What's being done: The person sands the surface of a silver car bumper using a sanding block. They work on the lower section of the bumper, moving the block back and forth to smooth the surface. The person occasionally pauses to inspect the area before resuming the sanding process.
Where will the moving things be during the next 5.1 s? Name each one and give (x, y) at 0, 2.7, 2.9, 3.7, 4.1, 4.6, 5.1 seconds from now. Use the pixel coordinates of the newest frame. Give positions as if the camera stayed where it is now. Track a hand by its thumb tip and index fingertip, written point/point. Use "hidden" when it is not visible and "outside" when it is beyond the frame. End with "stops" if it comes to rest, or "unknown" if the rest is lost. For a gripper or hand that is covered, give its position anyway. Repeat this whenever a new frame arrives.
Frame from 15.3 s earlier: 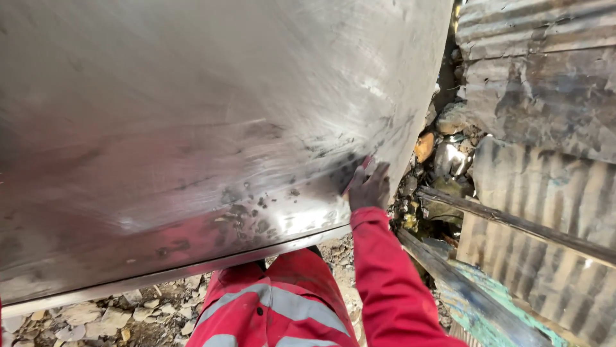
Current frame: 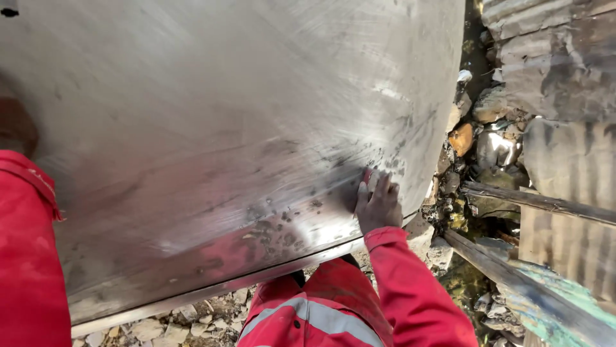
reddish sandpaper sanding block: (372, 181) (362, 276) (352, 281) (345, 300) (351, 291) (383, 210) (378, 203)
right hand: (363, 186)/(386, 174) (361, 277)/(362, 263) (357, 270)/(358, 268) (349, 295)/(349, 289) (356, 283)/(359, 283) (375, 209)/(393, 203) (366, 206)/(386, 200)

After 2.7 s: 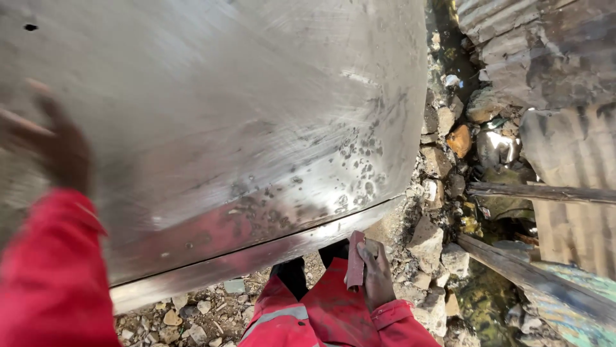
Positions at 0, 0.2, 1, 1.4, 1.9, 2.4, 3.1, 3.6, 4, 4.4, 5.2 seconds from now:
reddish sandpaper sanding block: (357, 259) (346, 262) (336, 274) (344, 268) (372, 192) (365, 184) (363, 177) (362, 180) (362, 185) (366, 172) (361, 179)
right hand: (358, 261)/(356, 245) (349, 249)/(351, 249) (338, 267)/(339, 264) (347, 259)/(351, 260) (363, 191)/(381, 185) (353, 188)/(373, 181) (355, 180)/(368, 172) (355, 183)/(372, 176) (353, 184)/(371, 177) (359, 176)/(379, 167) (353, 185)/(366, 179)

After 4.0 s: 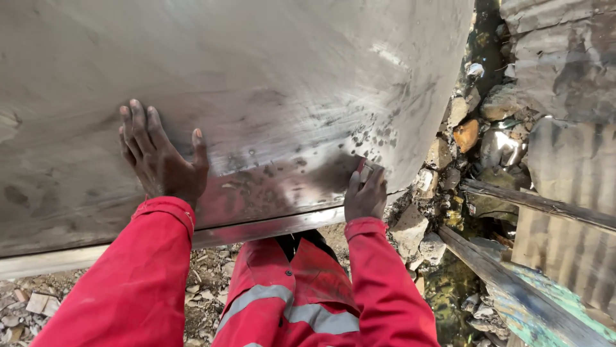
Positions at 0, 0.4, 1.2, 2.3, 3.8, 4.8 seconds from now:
reddish sandpaper sanding block: (365, 171) (372, 158) (365, 164) (380, 169) (365, 165) (366, 167)
right hand: (356, 169)/(376, 164) (365, 160)/(386, 154) (356, 169)/(371, 166) (377, 166)/(387, 166) (355, 168)/(370, 166) (357, 171)/(373, 167)

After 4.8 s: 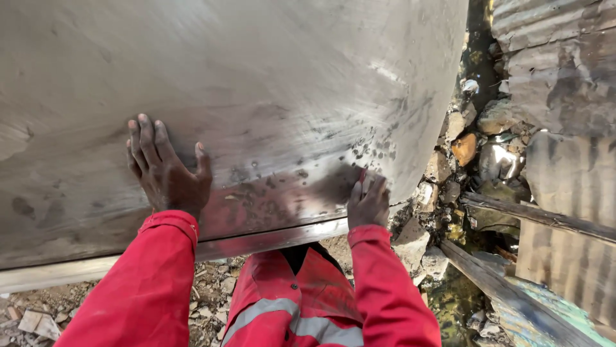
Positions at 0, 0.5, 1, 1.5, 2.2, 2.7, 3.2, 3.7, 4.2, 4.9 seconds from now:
reddish sandpaper sanding block: (366, 180) (377, 171) (367, 182) (380, 167) (376, 169) (365, 177) (367, 176) (375, 168) (368, 180) (362, 181)
right hand: (357, 185)/(374, 180) (367, 174)/(385, 168) (358, 188)/(375, 182) (371, 171)/(393, 167) (366, 172)/(385, 169) (358, 181)/(384, 176) (359, 179)/(384, 174) (366, 171)/(391, 167) (362, 184)/(380, 180) (357, 182)/(383, 177)

